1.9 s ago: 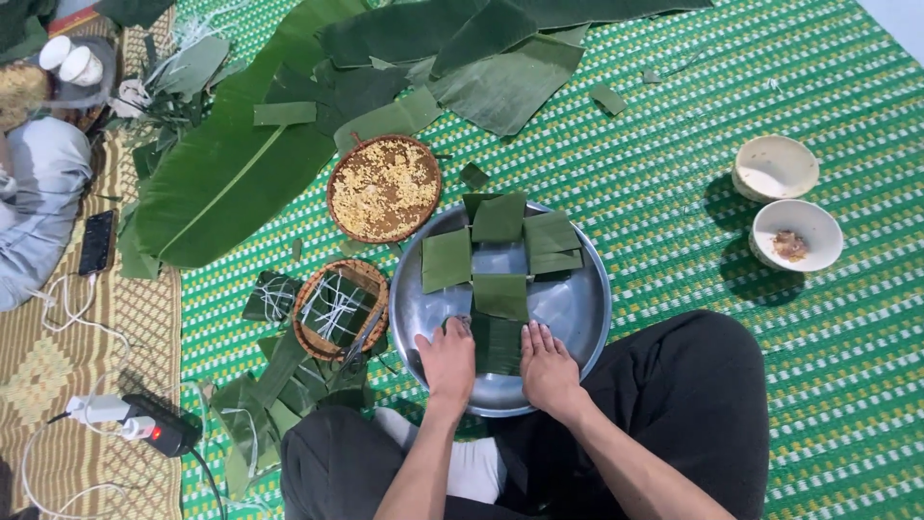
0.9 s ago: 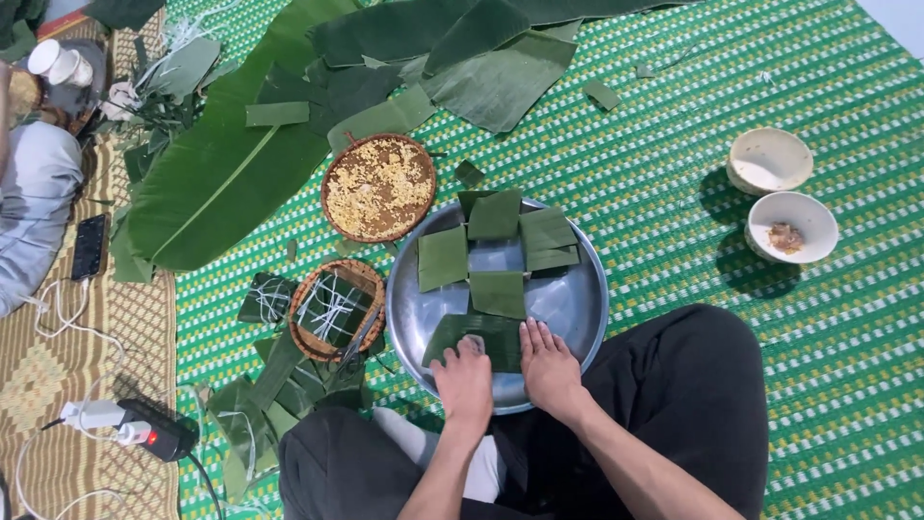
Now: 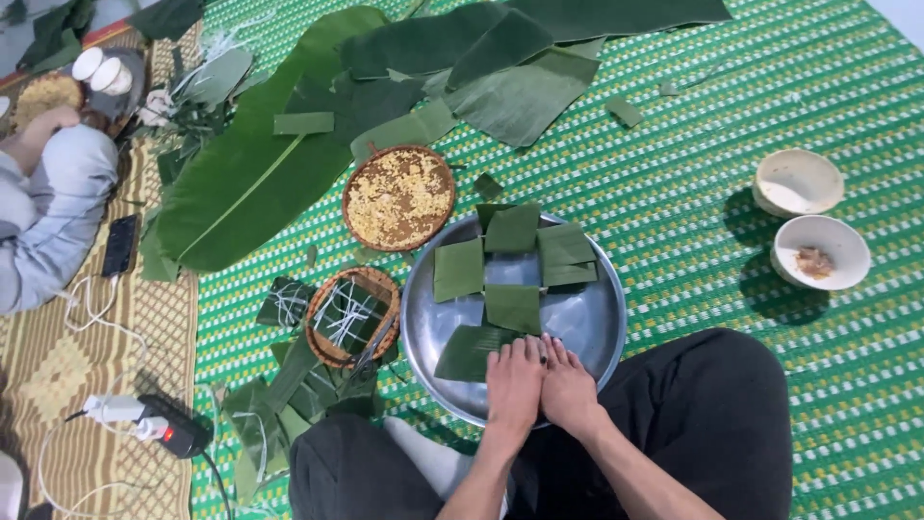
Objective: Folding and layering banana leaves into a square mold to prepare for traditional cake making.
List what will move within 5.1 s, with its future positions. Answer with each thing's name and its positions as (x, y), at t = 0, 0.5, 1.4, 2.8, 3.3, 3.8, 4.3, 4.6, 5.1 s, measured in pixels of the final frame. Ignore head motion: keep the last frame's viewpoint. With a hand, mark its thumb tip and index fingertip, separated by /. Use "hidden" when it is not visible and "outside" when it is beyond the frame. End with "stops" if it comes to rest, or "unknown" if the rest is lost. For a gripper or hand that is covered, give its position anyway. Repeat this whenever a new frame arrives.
rectangular banana leaf piece: (482, 352) (476, 342) (480, 350) (492, 352) (488, 348) (505, 324) (508, 357) (498, 352) (484, 336)
gray wiping cloth: (534, 345) (502, 336) (520, 358) (332, 379) (344, 375) (344, 376) (348, 375) (365, 373) (531, 340)
left hand: (529, 363)/(522, 340) (494, 354)/(492, 338) (517, 373)/(515, 361) (321, 375)/(327, 369) (334, 369)/(345, 369) (333, 369)/(343, 364) (338, 368)/(347, 364) (362, 367)/(368, 364) (529, 357)/(523, 333)
right hand: (540, 378)/(537, 341) (541, 376)/(542, 339) (535, 376)/(538, 339) (503, 386)/(498, 353) (509, 376)/(503, 360) (522, 352)/(519, 334) (499, 372)/(491, 375) (525, 376)/(518, 360) (541, 376)/(546, 347)

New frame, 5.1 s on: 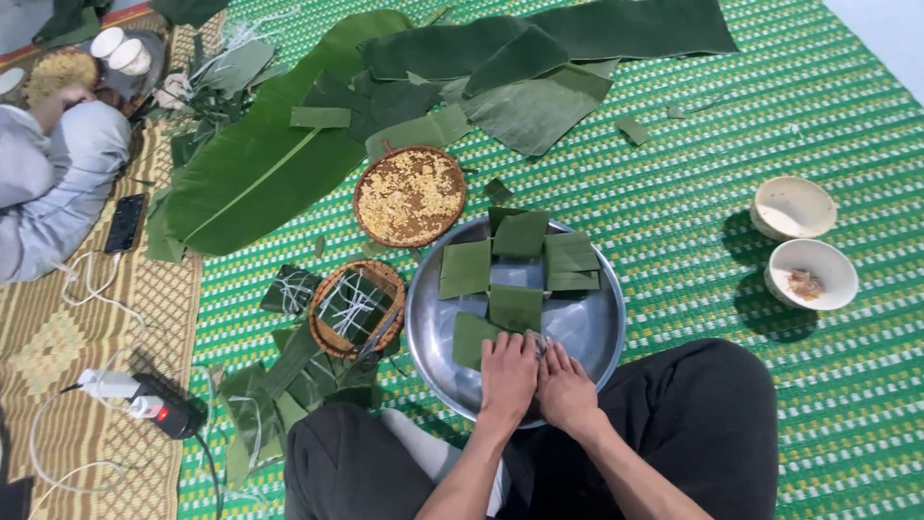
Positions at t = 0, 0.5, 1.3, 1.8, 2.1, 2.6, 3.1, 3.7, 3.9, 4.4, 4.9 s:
rectangular banana leaf piece: (485, 337) (511, 356) (492, 341) (495, 348) (495, 351) (471, 345) (466, 352) (464, 357) (504, 339) (497, 351) (504, 350)
gray wiping cloth: (534, 341) (496, 330) (515, 360) (442, 340) (395, 327) (361, 351) (360, 353) (367, 352) (370, 349) (469, 337) (493, 331)
left hand: (531, 357)/(526, 334) (491, 346)/(488, 331) (508, 375)/(506, 360) (443, 353)/(442, 343) (402, 340)/(395, 323) (361, 351)/(358, 345) (360, 351)/(360, 347) (364, 347)/(367, 343) (368, 346)/(366, 341) (472, 352)/(469, 328) (491, 348)/(489, 337)
right hand: (539, 379)/(545, 351) (535, 388)/(542, 345) (538, 381)/(542, 344) (537, 388)/(542, 345) (545, 385)/(542, 346) (484, 367)/(473, 345) (481, 380)/(461, 315) (488, 342)/(489, 329) (528, 353)/(530, 351) (529, 373)/(531, 338) (524, 379)/(523, 343)

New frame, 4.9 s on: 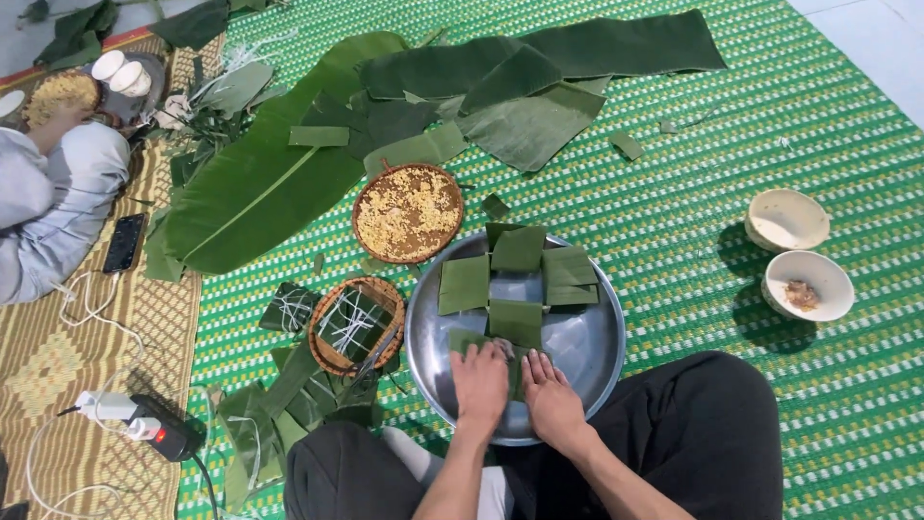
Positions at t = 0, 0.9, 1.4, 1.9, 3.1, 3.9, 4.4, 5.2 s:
rectangular banana leaf piece: (510, 367) (488, 361) (491, 369) (503, 363) (472, 367) (459, 357) stops
gray wiping cloth: (500, 348) (514, 374) (438, 361) (378, 368) (395, 387) stops
leaf-lined square mold: (517, 286) (517, 286) (517, 286) (517, 286) (517, 286) (534, 318) (537, 335) (534, 339)
left hand: (497, 366)/(494, 354) (507, 390)/(506, 376) (438, 379)/(442, 363) (391, 382)/(381, 365) (447, 369)/(446, 354) (431, 359)/(431, 348) stops
right hand: (531, 397)/(529, 360) (540, 400)/(526, 362) (545, 403)/(526, 364) (538, 385)/(551, 344) (507, 395)/(509, 382) (520, 347)/(518, 339) (528, 353)/(524, 327) (539, 364)/(520, 308)

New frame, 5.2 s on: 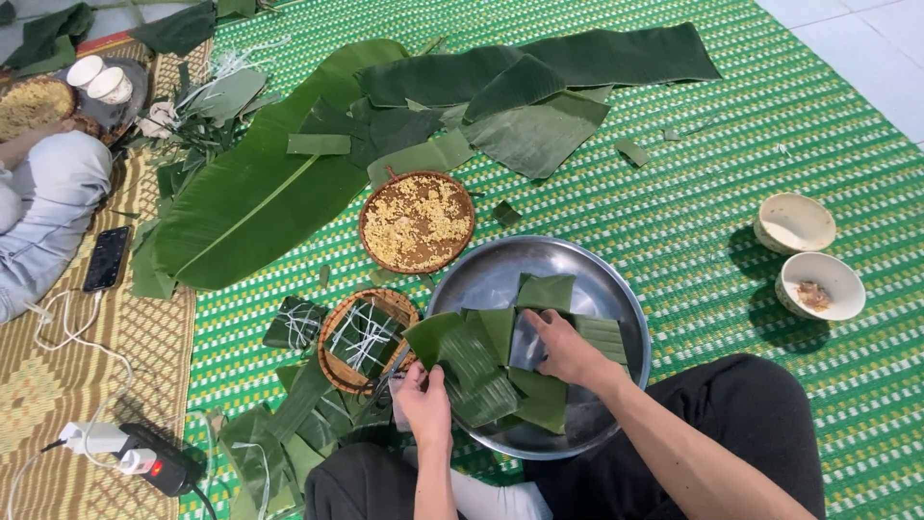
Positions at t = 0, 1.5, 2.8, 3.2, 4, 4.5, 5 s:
rectangular banana leaf piece: (466, 365) (532, 332) (537, 336) (543, 332) (541, 332) (545, 316) (546, 313)
left hand: (437, 372)/(437, 362) (550, 406)/(539, 368) (516, 380)/(522, 363) (521, 372)/(523, 358) (533, 368)/(525, 363) (531, 376)/(523, 372) (530, 375)/(526, 375)
right hand: (545, 368)/(524, 312) (560, 313)/(558, 296) (559, 344)/(540, 331) (546, 343)/(537, 340) (548, 354)/(554, 361) (546, 357)/(535, 334) (544, 352)/(537, 321)

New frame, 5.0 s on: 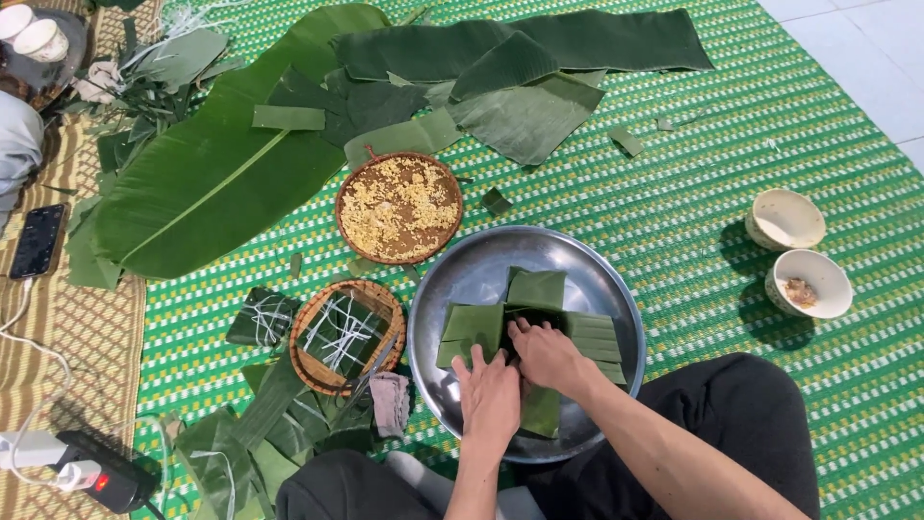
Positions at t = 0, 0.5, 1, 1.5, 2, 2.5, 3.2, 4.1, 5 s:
rectangular banana leaf piece: (528, 318) (532, 319) (516, 329) (514, 334) (516, 336) (530, 345) (524, 352) (523, 341) (515, 348)
left hand: (513, 384)/(509, 384) (521, 385)/(510, 384) (564, 388)/(542, 375) (568, 378)/(545, 377) (580, 383)/(545, 381) (468, 358)/(469, 347) stops
right hand: (524, 358)/(518, 324) (526, 354)/(520, 327) (526, 341)/(521, 334) (533, 341)/(519, 331) (539, 337)/(518, 327) (542, 353)/(549, 356) (544, 369)/(534, 369) (531, 366)/(509, 333) (531, 360)/(506, 332)

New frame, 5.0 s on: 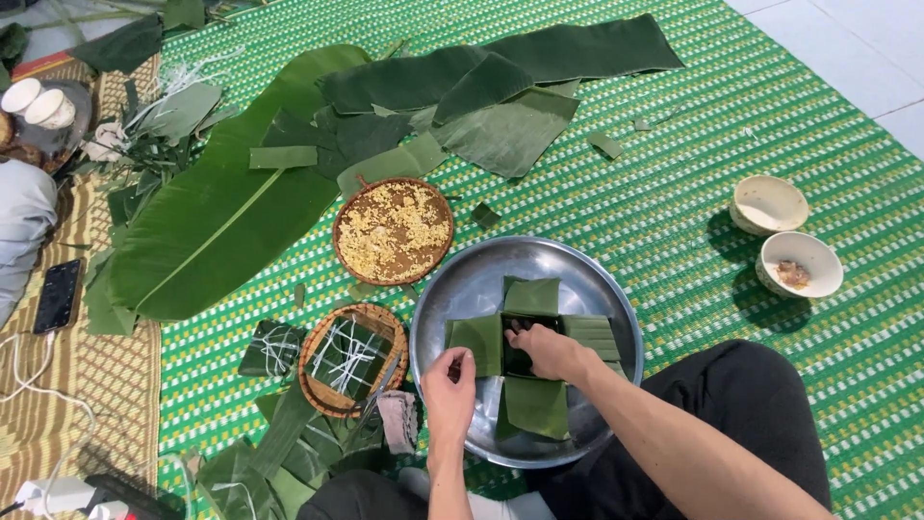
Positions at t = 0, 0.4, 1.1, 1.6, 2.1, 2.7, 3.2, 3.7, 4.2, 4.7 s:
rectangular banana leaf piece: (521, 350) (523, 351) (522, 335) (529, 338) (530, 330) (524, 340) (527, 339) (514, 356) stops
left hand: (469, 360)/(471, 353) (466, 358)/(467, 352) (464, 358)/(465, 350) (463, 358)/(464, 351) (463, 360)/(465, 354) (463, 361)/(465, 356) (462, 361)/(463, 355) (358, 405)/(355, 398) (358, 432)/(351, 425) (353, 433)/(346, 400)
right hand: (538, 360)/(511, 334) (537, 355)/(512, 332) (531, 352)/(535, 341) (553, 365)/(515, 340) (517, 360)/(515, 341) (523, 359)/(511, 348) (534, 375)/(516, 377) (531, 362)/(517, 355) (556, 359)/(549, 350) (616, 325)/(613, 317)

